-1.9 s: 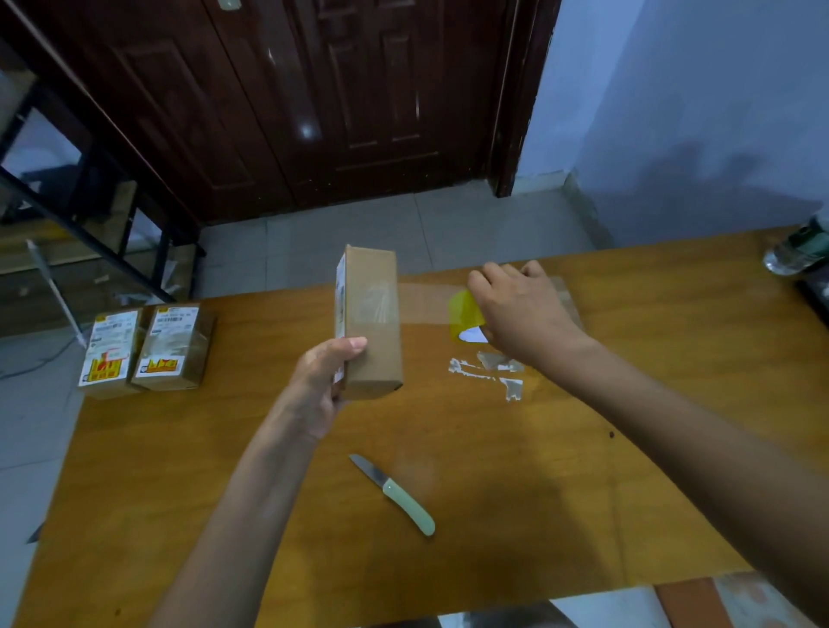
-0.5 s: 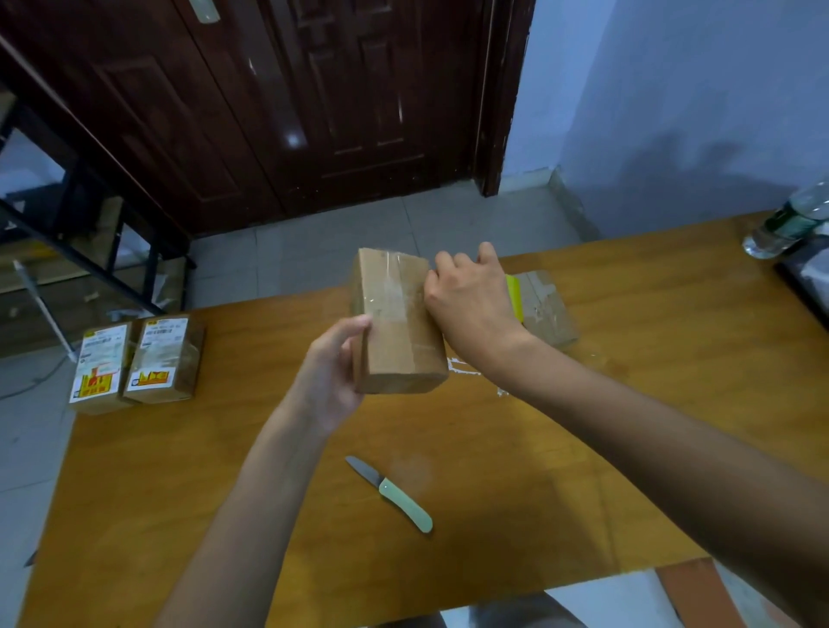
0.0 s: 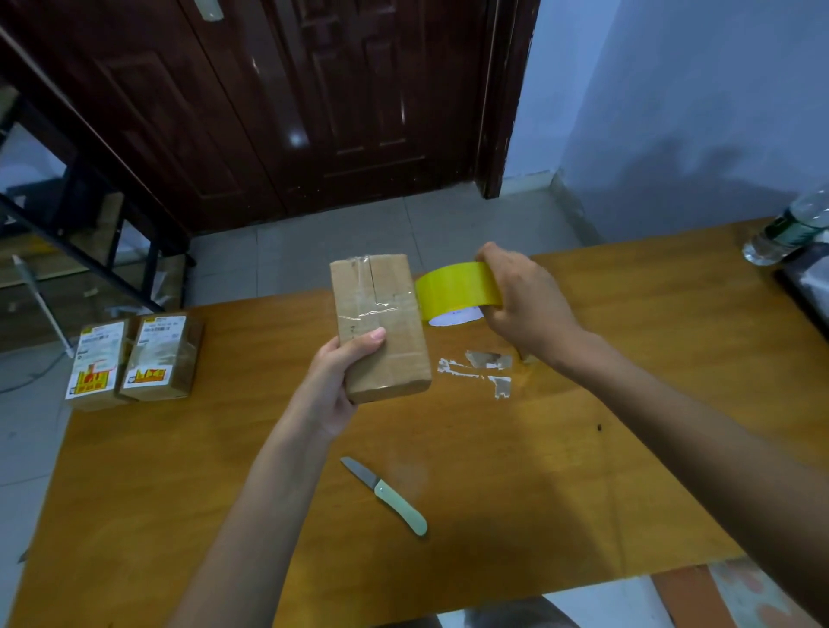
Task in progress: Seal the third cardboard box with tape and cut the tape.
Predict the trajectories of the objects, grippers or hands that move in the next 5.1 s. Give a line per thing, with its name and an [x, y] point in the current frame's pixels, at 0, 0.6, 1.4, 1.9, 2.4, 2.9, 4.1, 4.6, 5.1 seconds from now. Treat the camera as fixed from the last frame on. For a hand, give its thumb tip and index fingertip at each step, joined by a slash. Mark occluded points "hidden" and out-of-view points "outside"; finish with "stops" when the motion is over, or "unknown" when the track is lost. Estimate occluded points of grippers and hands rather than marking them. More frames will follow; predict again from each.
cardboard box with white label and red-bordered sticker: [380, 326] [364, 324] [371, 296] [410, 290] [405, 321] [401, 317] [384, 282] [418, 311] [393, 322]
yellow roll of packing tape: [457, 293] [487, 289] [454, 305] [485, 306] [520, 306] [460, 272] [454, 320] [540, 299] [453, 295]
left hand: [386, 338]/[390, 328] [365, 334]/[366, 327] [361, 307]/[388, 284] [392, 304]/[426, 291] [438, 331]/[431, 324] [406, 333]/[407, 321] [372, 314]/[399, 277] [389, 315]/[410, 315] [416, 351]/[398, 331]
right hand: [491, 303]/[481, 275] [528, 280]/[513, 258] [506, 292]/[480, 282] [459, 321]/[456, 293] [454, 290]/[450, 308] [512, 269]/[501, 239] [482, 287]/[460, 271] [476, 288]/[467, 300] [506, 289]/[482, 259]

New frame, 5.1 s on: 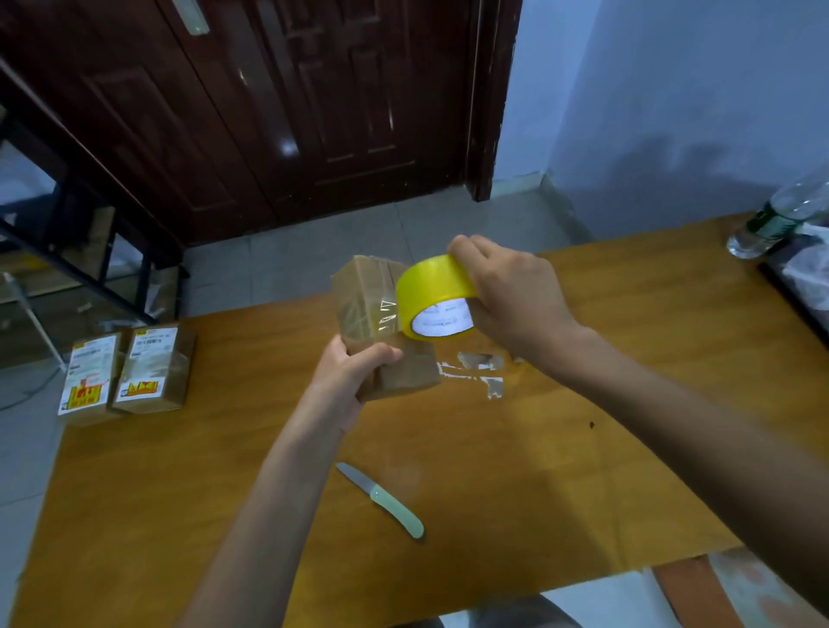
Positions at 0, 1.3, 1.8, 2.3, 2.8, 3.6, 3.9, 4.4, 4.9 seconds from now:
cardboard box with white label and red-bordered sticker: [380, 326] [360, 374] [373, 395] [374, 394] [339, 398] [293, 409] [296, 408] [285, 421] [283, 422]
yellow roll of packing tape: [438, 298] [448, 366] [451, 387] [452, 384] [455, 372] [401, 370] stops
knife with pale green handle: [382, 499] [382, 499] [382, 499] [382, 499] [382, 499] [382, 499] [378, 494] [361, 441] [311, 441]
left hand: [402, 353]/[385, 334] [354, 395]/[368, 384] [346, 403]/[327, 385] [380, 361]/[371, 362] [342, 361]/[331, 363] [293, 373]/[281, 371] [293, 373]/[283, 372] [281, 383]/[275, 382] [277, 387]/[271, 381]
right hand: [489, 290]/[464, 261] [486, 359]/[465, 350] [475, 404]/[465, 373] [466, 395]/[464, 362] [488, 388]/[475, 364] [428, 415]/[437, 376] [382, 507]/[398, 479] [356, 458]/[375, 458] [303, 445]/[319, 456]

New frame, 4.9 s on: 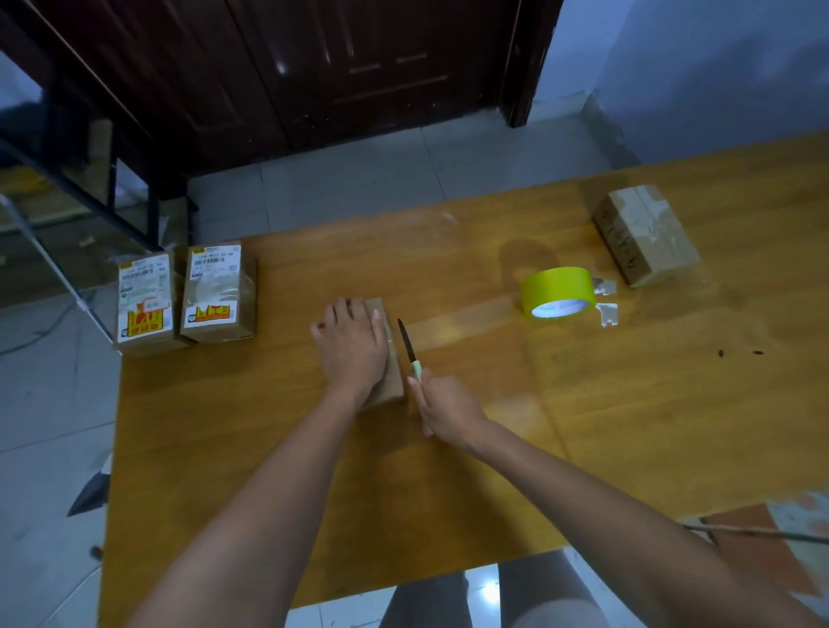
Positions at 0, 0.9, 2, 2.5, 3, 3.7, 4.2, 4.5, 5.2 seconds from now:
cardboard box with white label and red-bordered sticker: [376, 352] [369, 357] [370, 358] [369, 357] [370, 357] [351, 370] [380, 296] [440, 243] [503, 225]
knife with pale green handle: [416, 372] [416, 366] [402, 374] [403, 375] [404, 387] [451, 385] [458, 387] stops
left hand: [372, 311]/[357, 307] [363, 314]/[348, 310] [362, 315]/[349, 311] [360, 316]/[348, 311] [354, 315]/[342, 314] [358, 318]/[322, 301] [403, 316]/[333, 276] [474, 267]/[394, 215] [482, 220]/[430, 183]
right hand: [408, 375]/[420, 388] [409, 372]/[415, 383] [406, 387]/[412, 390] [406, 388]/[411, 395] [410, 399]/[413, 410] [479, 398]/[492, 363] [396, 261]/[416, 270] [424, 198]/[430, 210] [469, 211]/[507, 194]

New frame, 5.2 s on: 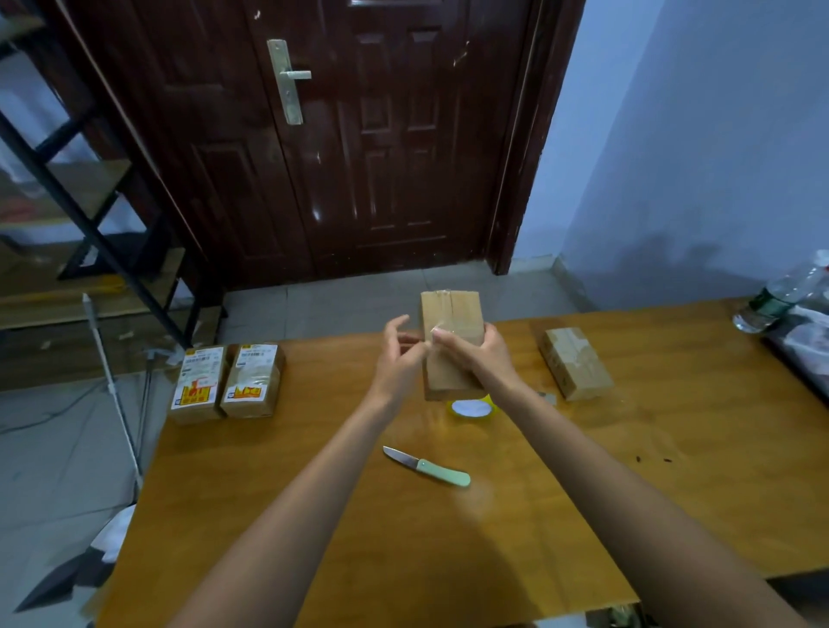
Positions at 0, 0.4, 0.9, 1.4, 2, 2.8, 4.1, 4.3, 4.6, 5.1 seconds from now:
cardboard box with white label and red-bordered sticker: [453, 343] [443, 340] [428, 346] [435, 360] [445, 360] [471, 338] [532, 341] [533, 337] [528, 339] [527, 345]
left hand: [437, 338]/[413, 316] [433, 330]/[413, 319] [419, 326]/[406, 336] [420, 331]/[411, 341] [427, 338]/[421, 345] [466, 325]/[460, 338] [514, 325]/[507, 332] [523, 323]/[503, 325] [523, 327]/[492, 333] [507, 326]/[512, 332]
right hand: [432, 333]/[460, 326] [439, 327]/[451, 326] [430, 325]/[439, 324] [441, 337]/[442, 342] [466, 336]/[482, 332] [481, 321]/[479, 326] [532, 320]/[520, 334] [542, 318]/[526, 338] [552, 314]/[535, 336] [532, 327]/[527, 331]

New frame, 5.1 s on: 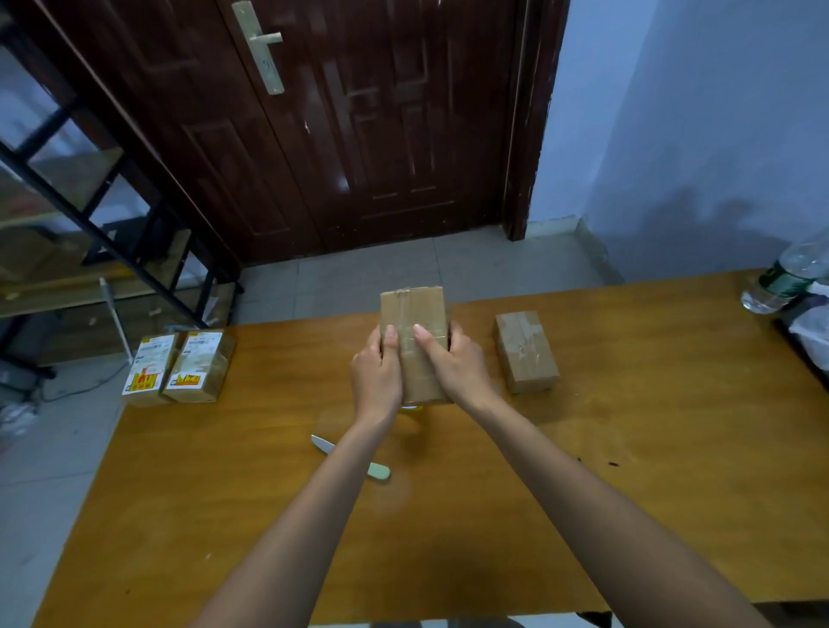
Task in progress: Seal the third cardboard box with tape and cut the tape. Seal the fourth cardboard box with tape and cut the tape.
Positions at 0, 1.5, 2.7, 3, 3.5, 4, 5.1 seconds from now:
cardboard box with white label and red-bordered sticker: [416, 344] [173, 412] [242, 369] [246, 363] [240, 361] stops
left hand: [386, 326]/[402, 330] [122, 435]/[173, 412] [217, 397]/[210, 404] [222, 398]/[225, 399] [220, 403]/[218, 397] [212, 385]/[217, 387] [337, 315]/[347, 318]
right hand: [414, 326]/[429, 326] [168, 409]/[210, 387] [243, 364]/[266, 357] [250, 356]/[270, 349] [243, 353]/[262, 353] [264, 330]/[287, 333] [472, 362]/[499, 353]

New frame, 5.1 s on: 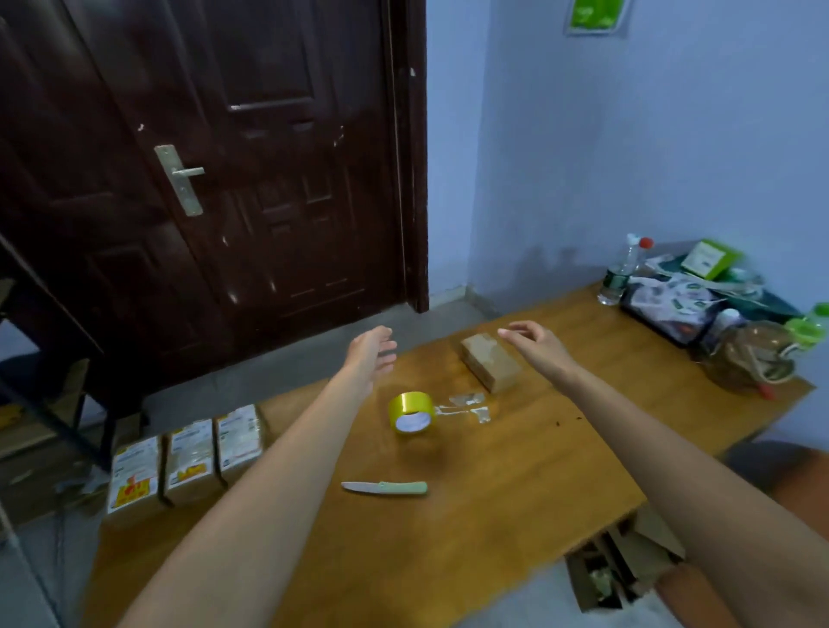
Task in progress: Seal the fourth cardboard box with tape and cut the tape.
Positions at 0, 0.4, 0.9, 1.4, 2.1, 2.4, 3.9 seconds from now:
knife with pale green handle: [385, 488] [385, 488] [385, 488] [385, 488] [385, 488] [385, 488] [506, 441]
plain brown cardboard box with old tape: [490, 361] [490, 361] [490, 361] [491, 361] [486, 364] [455, 376] [381, 469]
left hand: [388, 332]/[392, 336] [472, 325]/[466, 330] [474, 343]/[476, 346] [492, 365]/[482, 372] [498, 378]/[481, 367] [465, 395]/[448, 379] [382, 492]/[363, 478]
right hand: [500, 330]/[507, 329] [566, 311]/[565, 314] [532, 334]/[534, 334] [517, 348]/[517, 344] [518, 369]/[509, 355] [490, 377]/[485, 369] [536, 450]/[538, 444]

